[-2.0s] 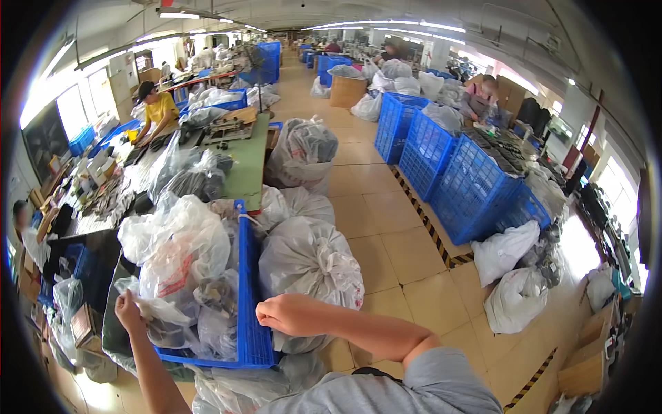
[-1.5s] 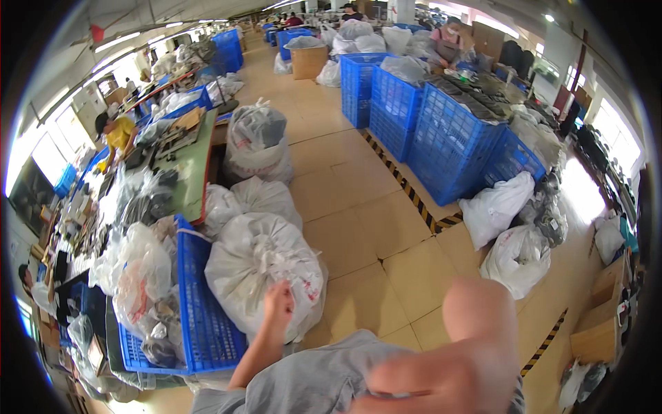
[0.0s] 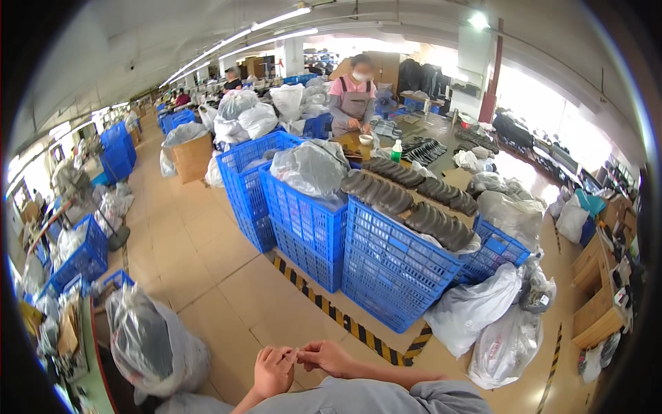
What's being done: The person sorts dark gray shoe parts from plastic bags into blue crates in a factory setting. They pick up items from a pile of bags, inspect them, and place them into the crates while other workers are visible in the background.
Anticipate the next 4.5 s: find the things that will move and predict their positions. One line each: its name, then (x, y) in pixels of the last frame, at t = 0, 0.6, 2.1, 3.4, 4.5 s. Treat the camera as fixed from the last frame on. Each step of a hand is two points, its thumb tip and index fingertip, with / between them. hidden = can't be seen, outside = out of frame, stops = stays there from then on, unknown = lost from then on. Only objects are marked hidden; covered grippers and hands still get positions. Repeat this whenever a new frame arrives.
small gray adhesive patch: (297, 354) hidden (228, 153) (201, 138) (245, 131)
left hand: (290, 361)/(297, 352) (237, 251)/(239, 241) (227, 152)/(228, 151) (202, 136)/(202, 135) (243, 130)/(244, 131)
right hand: (298, 352)/(297, 357) (241, 245)/(240, 249) (227, 154)/(229, 154) (204, 138)/(205, 139) (199, 101)/(194, 94)

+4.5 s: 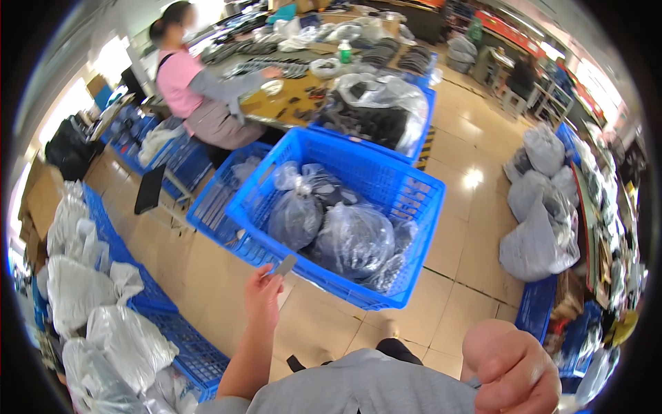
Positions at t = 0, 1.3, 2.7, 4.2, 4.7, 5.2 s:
small gray adhesive patch: (284, 266) (342, 96) (375, 20) (394, 101) (400, 99) (453, 126)
gray shoe upper piece with black edging: hidden (531, 137) (400, 53) hidden hidden hidden
left hand: (278, 278)/(277, 276) (357, 94)/(335, 101) (394, 40)/(373, 26) (386, 100)/(386, 101) (403, 101)/(401, 99) (450, 129)/(447, 126)

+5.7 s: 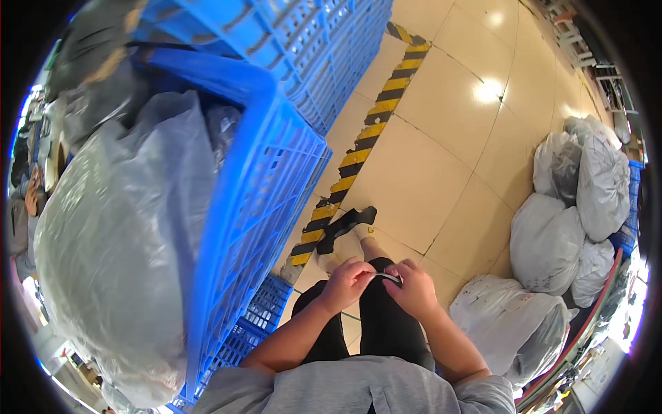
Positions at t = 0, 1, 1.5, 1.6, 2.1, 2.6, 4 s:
small gray adhesive patch: (386, 276) (405, 269) (455, 237) (485, 219) hidden hidden (69, 304)
gray shoe upper piece with black edging: (344, 227) (360, 217) (417, 218) (409, 213) (104, 336) (130, 289) (125, 310)
left hand: (371, 274)/(371, 272) (358, 231)/(359, 224) (412, 293)/(422, 261) (421, 337)/(421, 305) unknown
right hand: (389, 282)/(393, 269) (407, 271)/(407, 268) (421, 243)/(440, 235) (432, 246)/(459, 222) unknown

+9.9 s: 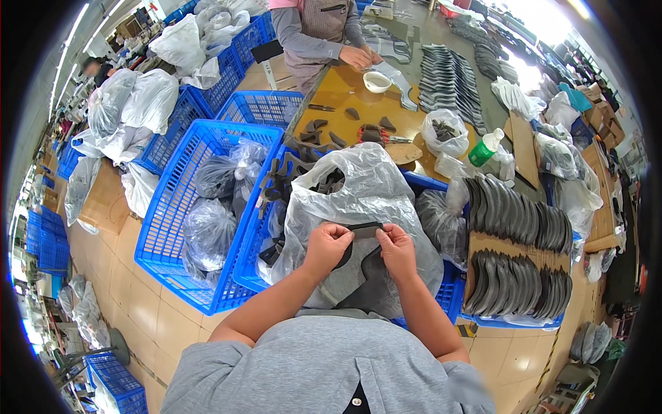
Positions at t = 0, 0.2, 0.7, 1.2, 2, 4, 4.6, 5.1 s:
small gray adhesive patch: (364, 233) (365, 232) (364, 233) (363, 233) (362, 234) (383, 249) stops
gray shoe upper piece with black edging: (349, 271) (349, 271) (349, 272) (348, 270) (349, 270) (356, 275) (371, 271) (359, 274)
left hand: (351, 234)/(349, 236) (353, 233)/(351, 237) (341, 230)/(340, 226) (356, 236)/(353, 230) (353, 238)/(348, 234) (369, 243)/(366, 238) (376, 252)/(371, 251) (371, 240)/(367, 240)

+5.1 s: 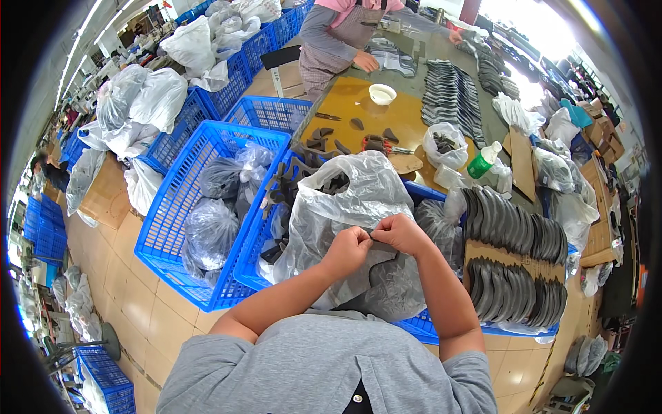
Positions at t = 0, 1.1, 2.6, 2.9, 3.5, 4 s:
gray shoe upper piece with black edging: (358, 276) (358, 277) (362, 122) (377, 137) hidden hidden
left hand: (371, 243)/(367, 244) (379, 243)/(374, 226) (378, 111)/(374, 107) (384, 128)/(382, 126) outside outside
right hand: (375, 236)/(377, 238) (388, 243)/(389, 244) (443, 337)/(447, 325) (419, 381)/(429, 376) (442, 405)/(441, 405) outside

